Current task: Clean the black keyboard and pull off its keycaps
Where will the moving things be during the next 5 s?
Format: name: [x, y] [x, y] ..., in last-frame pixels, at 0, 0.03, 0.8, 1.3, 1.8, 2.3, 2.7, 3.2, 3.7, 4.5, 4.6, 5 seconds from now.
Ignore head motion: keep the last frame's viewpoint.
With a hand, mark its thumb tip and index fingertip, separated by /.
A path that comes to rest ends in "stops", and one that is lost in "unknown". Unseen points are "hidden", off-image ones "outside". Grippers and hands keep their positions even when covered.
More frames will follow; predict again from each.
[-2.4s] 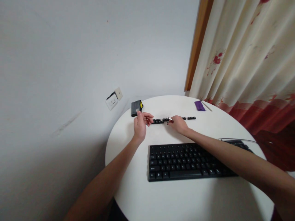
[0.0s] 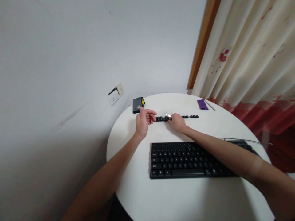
wire keycap puller: [170, 118] [170, 118] [202, 122] [199, 132] [192, 138] [193, 136] [192, 135] [194, 132] [198, 131] [193, 136] stops
black keycap: hidden hidden hidden hidden hidden hidden hidden [191, 146] [186, 138] [179, 138] stops
left hand: [141, 108]/[156, 115] [141, 107]/[155, 115] [143, 108]/[154, 116] [151, 110]/[160, 119] [152, 110]/[160, 119] [152, 110]/[160, 119] [153, 110]/[160, 119] [153, 110]/[160, 120] [172, 125]/[173, 125] [179, 143]/[182, 134] [179, 144]/[182, 135] [180, 141]/[179, 137]
right hand: [170, 121]/[171, 122] [170, 121]/[171, 122] [200, 115]/[194, 122] [193, 135]/[193, 140] [189, 142]/[190, 147] [187, 137]/[190, 143] [187, 135]/[189, 142] [188, 136]/[189, 141] [189, 126]/[190, 135] [184, 133]/[183, 139] stops

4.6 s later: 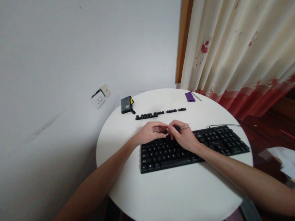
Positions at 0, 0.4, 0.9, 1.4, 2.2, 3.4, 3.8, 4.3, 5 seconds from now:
wire keycap puller: [177, 128] [178, 127] [180, 125] [183, 122] [177, 130] [165, 115] [164, 114] [163, 113] [162, 112]
black keycap: [165, 131] [166, 131] [166, 129] [164, 126] [164, 129] [161, 118] [160, 117] stops
left hand: [166, 137]/[169, 128] [167, 135]/[166, 131] [167, 132]/[167, 130] [165, 129]/[166, 125] [166, 134]/[166, 128] [128, 106]/[134, 111] [128, 106]/[135, 112] [130, 106]/[136, 112] [131, 106]/[137, 112]
right hand: [169, 126]/[169, 132] [170, 125]/[170, 131] [171, 122]/[171, 128] [176, 118]/[175, 128] [167, 132]/[166, 129] [164, 120]/[164, 119] [162, 119]/[164, 118] stops

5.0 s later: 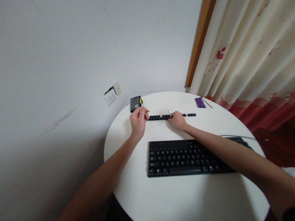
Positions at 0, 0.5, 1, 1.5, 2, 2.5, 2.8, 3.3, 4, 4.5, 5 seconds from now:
wire keycap puller: [171, 115] [172, 114] [195, 105] [198, 127] [197, 130] [191, 137] [194, 135] [196, 134] [201, 128] [194, 134] [190, 137]
black keycap: hidden hidden hidden hidden hidden hidden hidden hidden [191, 141] [178, 135] [177, 135]
left hand: [144, 107]/[148, 113] [144, 107]/[148, 113] [145, 107]/[149, 114] [149, 109]/[152, 115] [150, 109]/[153, 115] [151, 109]/[153, 115] [151, 109]/[153, 115] [151, 109]/[153, 115] [154, 110]/[156, 116] [177, 139]/[180, 130] [178, 140]/[179, 135]
right hand: [170, 120]/[170, 120] [171, 119]/[171, 119] [191, 100]/[187, 111] [192, 125]/[194, 133] [192, 130]/[195, 139] [188, 139]/[191, 143] [190, 138]/[192, 142] [189, 136]/[191, 140] [189, 131]/[194, 135] [183, 131]/[184, 135] [181, 133]/[180, 137]

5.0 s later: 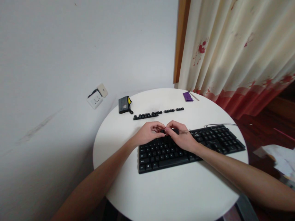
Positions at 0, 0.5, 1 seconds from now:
right hand: [167, 128]/[167, 132] [169, 124]/[170, 131] [168, 130]/[161, 128]

